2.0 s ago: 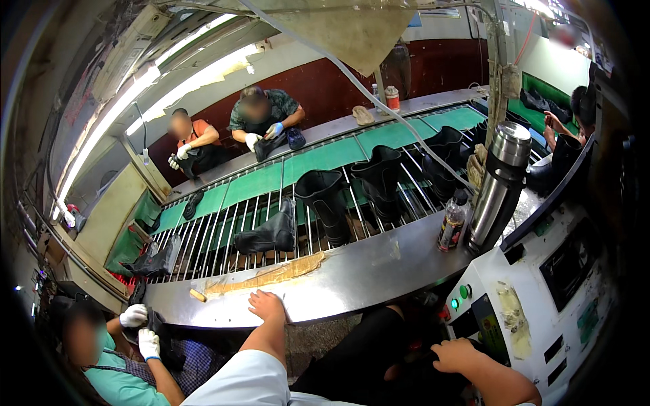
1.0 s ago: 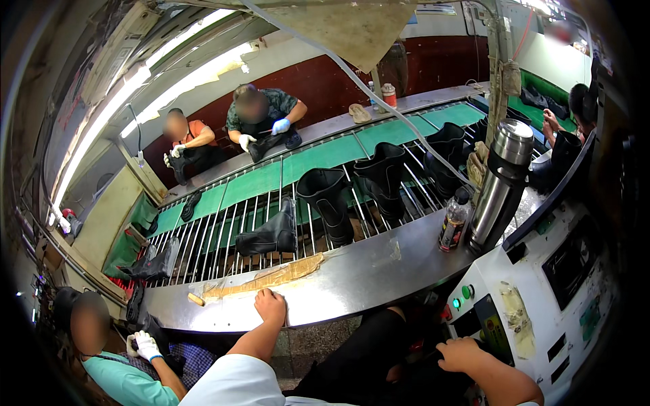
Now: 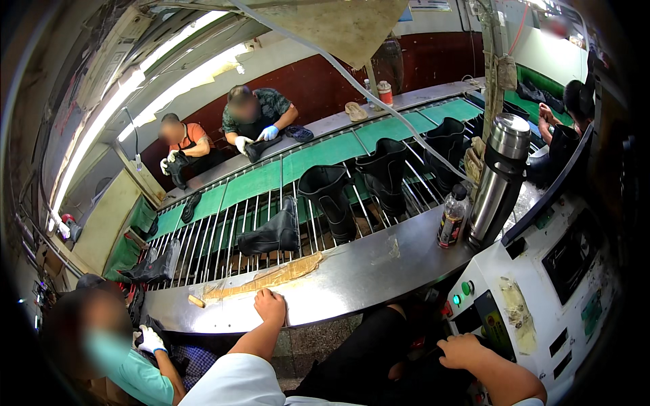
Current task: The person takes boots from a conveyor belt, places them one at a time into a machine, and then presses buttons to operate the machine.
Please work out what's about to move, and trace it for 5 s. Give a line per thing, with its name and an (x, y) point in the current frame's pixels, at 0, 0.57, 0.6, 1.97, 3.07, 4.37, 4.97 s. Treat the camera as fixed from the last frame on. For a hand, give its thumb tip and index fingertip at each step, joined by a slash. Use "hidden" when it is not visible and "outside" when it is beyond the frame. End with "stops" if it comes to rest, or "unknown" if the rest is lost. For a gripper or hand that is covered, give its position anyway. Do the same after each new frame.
right hand: (442, 361)/(445, 348) (442, 361)/(445, 348) (442, 361)/(445, 348) (443, 357)/(446, 345) (442, 349)/(441, 340) stops

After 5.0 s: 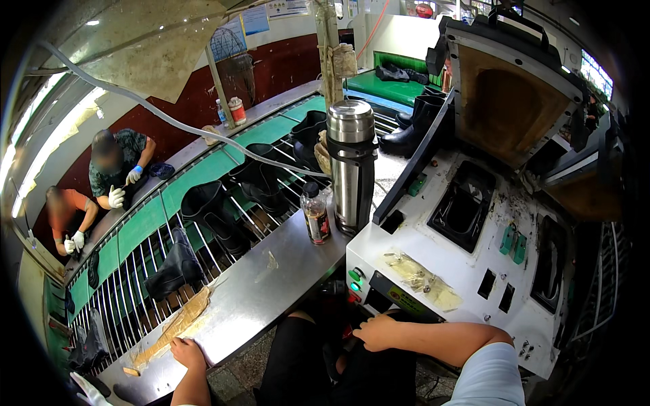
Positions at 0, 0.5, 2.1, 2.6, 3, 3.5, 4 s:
left hand: (184, 341)/(181, 341) (184, 341)/(181, 342) (184, 341)/(180, 342) (184, 340)/(181, 340) (186, 337)/(182, 338) (191, 334)/(187, 335) (197, 333)/(194, 333)

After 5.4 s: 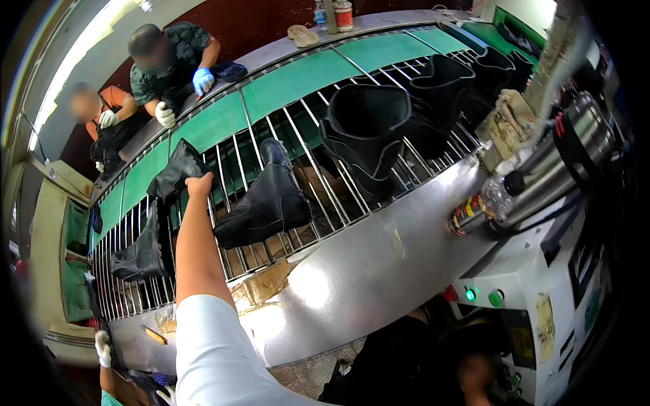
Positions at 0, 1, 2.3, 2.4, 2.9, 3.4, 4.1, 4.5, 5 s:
black boot with red logo: (180, 171) outside outside outside outside outside outside hidden hidden
left hand: (215, 173)/(196, 179) outside outside outside outside/(379, 405) outside outside unknown
right hand: (466, 364)/(466, 362) outside outside outside outside (450, 400)/(472, 399) outside/(376, 385) (529, 399)/(538, 362) unknown

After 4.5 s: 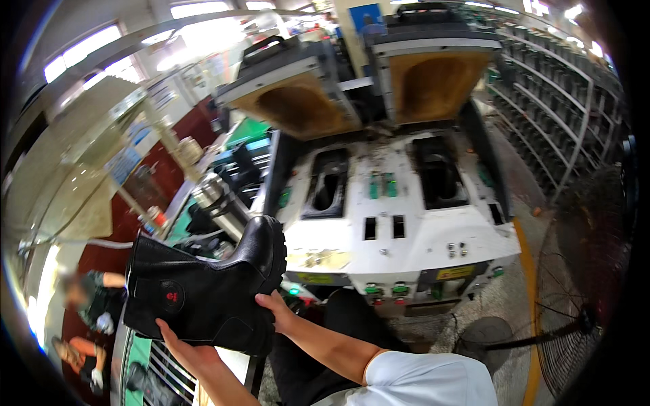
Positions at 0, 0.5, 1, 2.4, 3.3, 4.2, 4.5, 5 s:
black boot with red logo: (208, 292) (421, 179) (451, 139) (438, 160) (441, 162) hidden hidden hidden
black boot: (166, 396) (166, 396) (166, 396) (166, 396) (166, 396) (166, 396) (166, 396) (148, 377)
left hand: (158, 317)/(167, 302) (380, 216)/(388, 207) (442, 183)/(449, 173) (448, 220)/(446, 221) (399, 312)/(400, 310) (190, 387)/(188, 389) (169, 399)/(180, 403) (150, 383)/(148, 389)
right hand: (256, 298)/(245, 285) (433, 157)/(460, 131) (434, 114)/(449, 73) (427, 161)/(444, 138) (504, 250)/(506, 255) (372, 320)/(378, 321) (364, 316)/(370, 318) (366, 316)/(371, 318)

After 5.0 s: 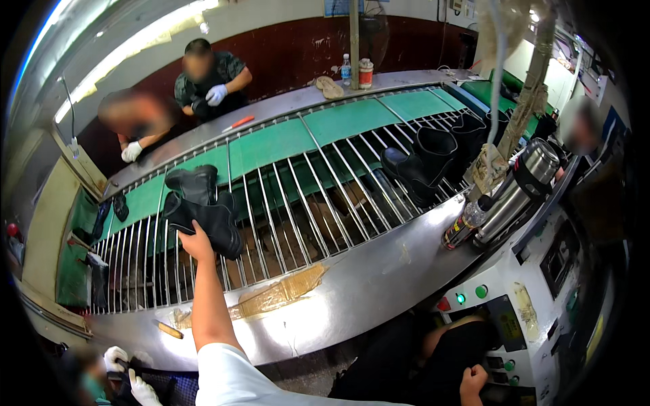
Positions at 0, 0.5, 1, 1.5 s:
black boot: (207, 223) (283, 228) (536, 295) (584, 250)
left hand: (196, 221)/(184, 223) (224, 208)/(218, 196) (513, 270)/(518, 260) (551, 265)/(559, 261)
right hand: (470, 369)/(474, 376) (377, 355)/(378, 330) (560, 328)/(559, 305) (604, 226)/(621, 223)

